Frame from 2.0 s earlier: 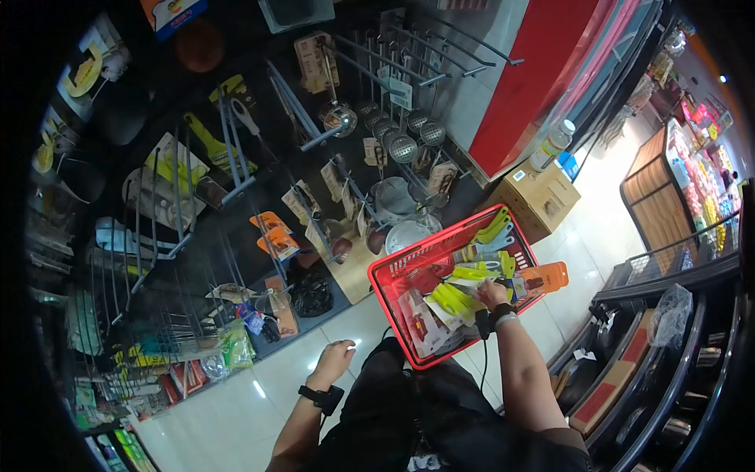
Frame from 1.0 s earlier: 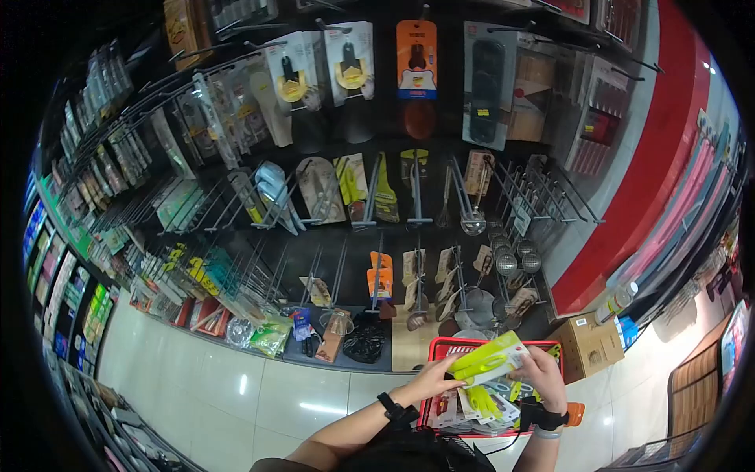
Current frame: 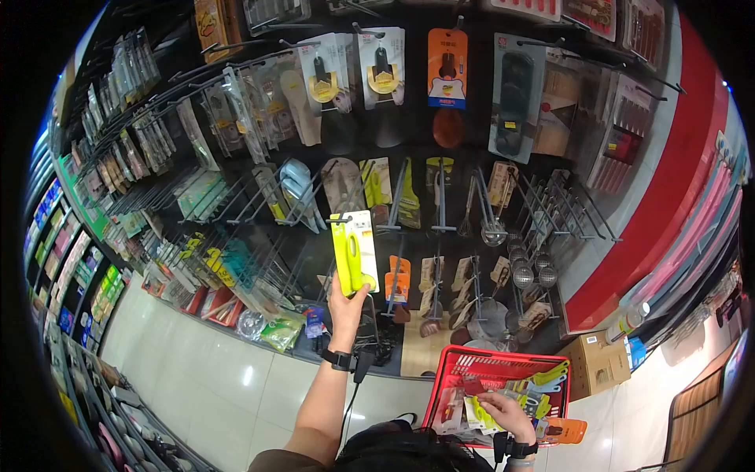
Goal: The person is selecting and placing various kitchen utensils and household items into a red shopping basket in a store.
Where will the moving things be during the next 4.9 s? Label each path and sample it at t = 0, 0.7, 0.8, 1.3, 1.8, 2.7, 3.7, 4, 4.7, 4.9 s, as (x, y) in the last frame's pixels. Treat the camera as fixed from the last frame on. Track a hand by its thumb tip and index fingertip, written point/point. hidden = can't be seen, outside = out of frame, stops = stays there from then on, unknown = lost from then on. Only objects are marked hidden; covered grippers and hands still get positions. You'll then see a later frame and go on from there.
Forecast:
green-handled utensil on a card: (354, 251) (389, 205) (390, 203) (376, 191) (376, 191) (376, 191) (376, 191) hidden hidden hidden
green-handled utensil on a card: (481, 412) (481, 412) (481, 412) (491, 405) (485, 403) (449, 341) (364, 242) (393, 226) (372, 202) (372, 202)
left hand: (367, 284)/(346, 265) (384, 222)/(374, 211) (384, 225)/(378, 218) (366, 234)/(359, 222) (403, 307)/(402, 291) (431, 316)/(435, 309) (352, 211)/(351, 203) (358, 187)/(360, 182) (371, 266)/(374, 265) (402, 309)/(404, 309)
right hand: (482, 404)/(480, 397) (498, 423)/(500, 419) (499, 425)/(501, 422) (489, 417)/(504, 416) (487, 415)/(496, 416) (508, 370)/(516, 356) (490, 401)/(492, 395) (511, 414)/(512, 419) (507, 419)/(513, 415) (505, 415)/(510, 408)

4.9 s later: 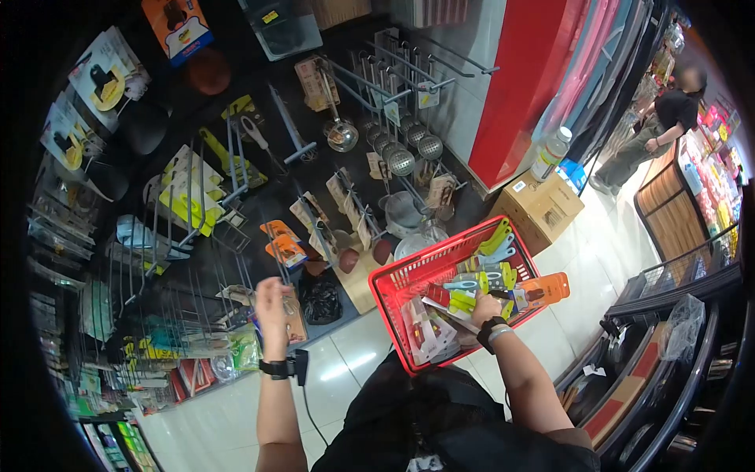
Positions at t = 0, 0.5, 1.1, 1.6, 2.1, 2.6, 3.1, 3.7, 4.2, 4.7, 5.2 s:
green-handled utensil on a card: (461, 302) (453, 304) (225, 293) (204, 262) (206, 213) (194, 218) stops
dark peeler on a white card: hidden hidden hidden hidden hidden (416, 329) (415, 327) (430, 306) (412, 339) (201, 374) (135, 354)
left hand: (289, 285)/(292, 283) (437, 293)/(436, 279) (204, 286)/(209, 284) (180, 254)/(182, 250) (178, 223)/(177, 217) (277, 290)/(281, 287) (401, 333)/(403, 328) (425, 340)/(437, 322) (400, 350)/(399, 342) (167, 373)/(166, 366) (114, 347)/(119, 345)
right hand: (475, 308)/(475, 299) (454, 286)/(453, 276) (418, 318)/(415, 302) (429, 326)/(428, 316) (466, 327)/(473, 323) (439, 334)/(451, 325) (423, 350)/(434, 336) (465, 321)/(465, 320) (407, 354)/(408, 345) (416, 357)/(413, 343) (376, 353)/(374, 342)

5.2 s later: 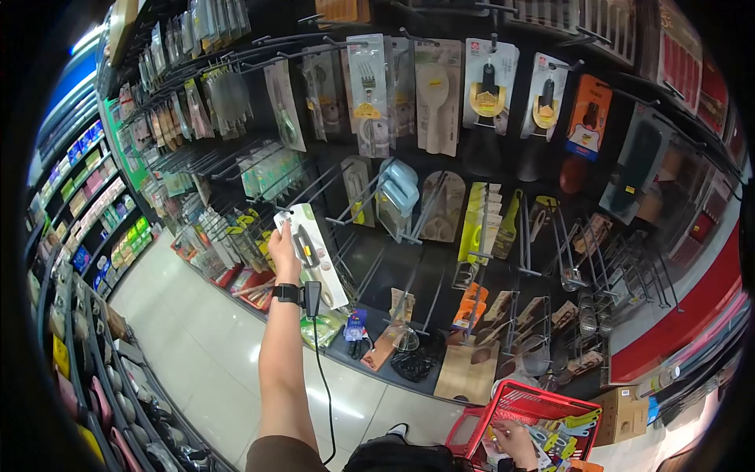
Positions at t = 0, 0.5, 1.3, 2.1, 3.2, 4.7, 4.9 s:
dark peeler on a white card: (311, 255) (315, 241) (332, 221) (351, 201) stops
green-handled peeler on a white card: (527, 445) (527, 445) (527, 445) (527, 445) (522, 421) (308, 250) (315, 245)
left hand: (286, 222)/(293, 226) (290, 216)/(296, 217) (317, 197)/(321, 198) (326, 206)/(327, 201) (538, 432)/(549, 417) (290, 223)/(292, 220) (299, 217)/(300, 216)
right hand: (495, 431)/(498, 424) (492, 426)/(495, 421) (490, 429)/(494, 426) (518, 458)/(522, 461) (554, 426)/(558, 420) (503, 440)/(509, 434) (504, 442)/(508, 436)

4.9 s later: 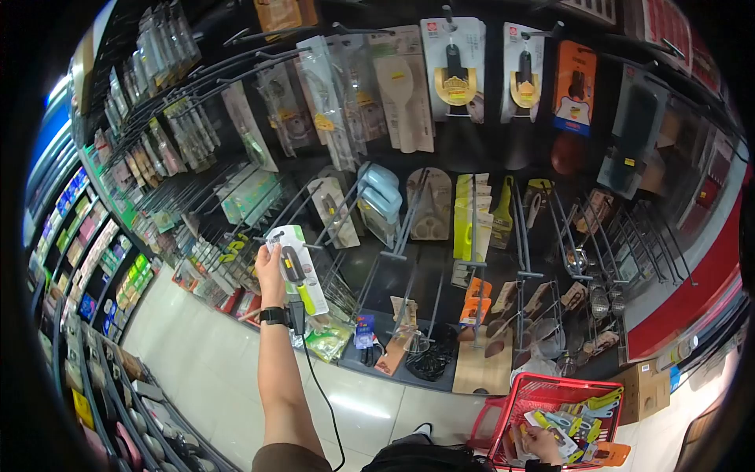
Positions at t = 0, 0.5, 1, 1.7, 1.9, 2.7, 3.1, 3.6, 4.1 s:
green-handled peeler on a white card: (298, 270) (330, 233) (321, 227) (321, 227) (321, 227) (321, 227) (321, 227) (321, 227) hidden
green-handled peeler on a white card: (552, 432) (552, 432) (550, 431) (548, 429) (556, 433) (406, 354) (296, 283) (290, 272) (332, 248)
left hand: (276, 246)/(277, 244) (293, 225)/(296, 205) (298, 242)/(300, 237) (451, 356)/(453, 355) (512, 388)/(514, 386) (377, 325)/(381, 324) (263, 254)/(269, 251) (266, 245)/(271, 246) (289, 230)/(294, 215)
right hand: (525, 437)/(529, 429) (548, 450)/(551, 448) (561, 454)/(576, 452) (567, 442)/(567, 443) (577, 443)/(579, 443) (520, 420)/(523, 405) (514, 428)/(517, 416) (510, 424)/(513, 413) (534, 428)/(537, 423)

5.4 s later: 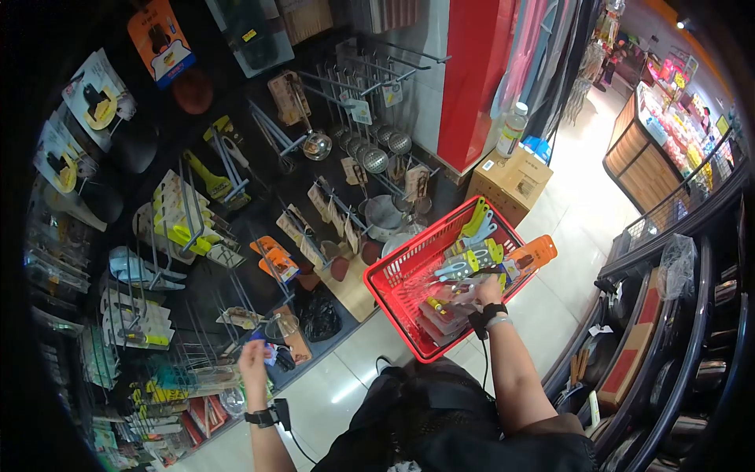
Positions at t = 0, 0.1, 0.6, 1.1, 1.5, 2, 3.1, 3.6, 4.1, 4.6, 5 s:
dark peeler on a white card: (466, 290) (467, 291) (376, 316) (199, 384) (155, 386) (150, 362) (137, 337) stops
green-handled tool on a grey card: hidden hidden hidden hidden hidden hidden (443, 309) (437, 308) (409, 300) (235, 366) (157, 392)
left hand: (270, 344)/(273, 342) (301, 339)/(303, 334) (373, 328)/(370, 315) (158, 386)/(159, 380) (121, 384)/(122, 379) (119, 364)/(121, 360) (203, 374)/(203, 372) (304, 336)/(301, 330) (398, 313)/(394, 296) (180, 380)/(186, 381) (127, 394)/(131, 392)
right hand: (479, 284)/(489, 278) (482, 280)/(491, 271) (383, 319)/(376, 307) (373, 352)/(360, 337) (365, 352)/(354, 337) (378, 346)/(371, 333) (444, 319)/(449, 307) (440, 303)/(450, 288) (407, 301)/(404, 292) (396, 296)/(399, 295) (420, 327)/(421, 317)

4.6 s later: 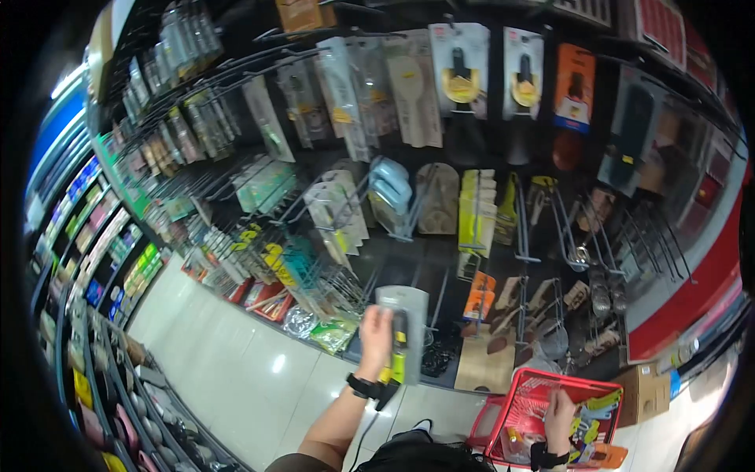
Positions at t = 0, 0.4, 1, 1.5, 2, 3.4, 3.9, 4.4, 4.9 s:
green-handled tool on a grey card: (401, 335) (305, 270) (323, 252) (331, 238) (331, 238) (331, 238) (331, 238) hidden hidden
green-handled grater on a grey card: hidden (517, 447) (517, 447) (522, 448) (539, 438) (323, 303) (303, 258) (346, 253) (328, 245)
left hand: (360, 298)/(362, 303) (284, 242)/(289, 244) (305, 222)/(308, 222) (311, 250)/(311, 249) (427, 339)/(428, 341) (302, 273)/(306, 277) (286, 232)/(290, 236) (305, 226)/(311, 224) (309, 261)/(308, 260)
right hand: (546, 407)/(546, 407) (513, 437)/(521, 432) (506, 437)/(512, 437) (510, 439)/(522, 439) (540, 442)/(538, 443) (485, 434)/(494, 419) (477, 430)/(485, 423) (526, 435)/(529, 437) outside

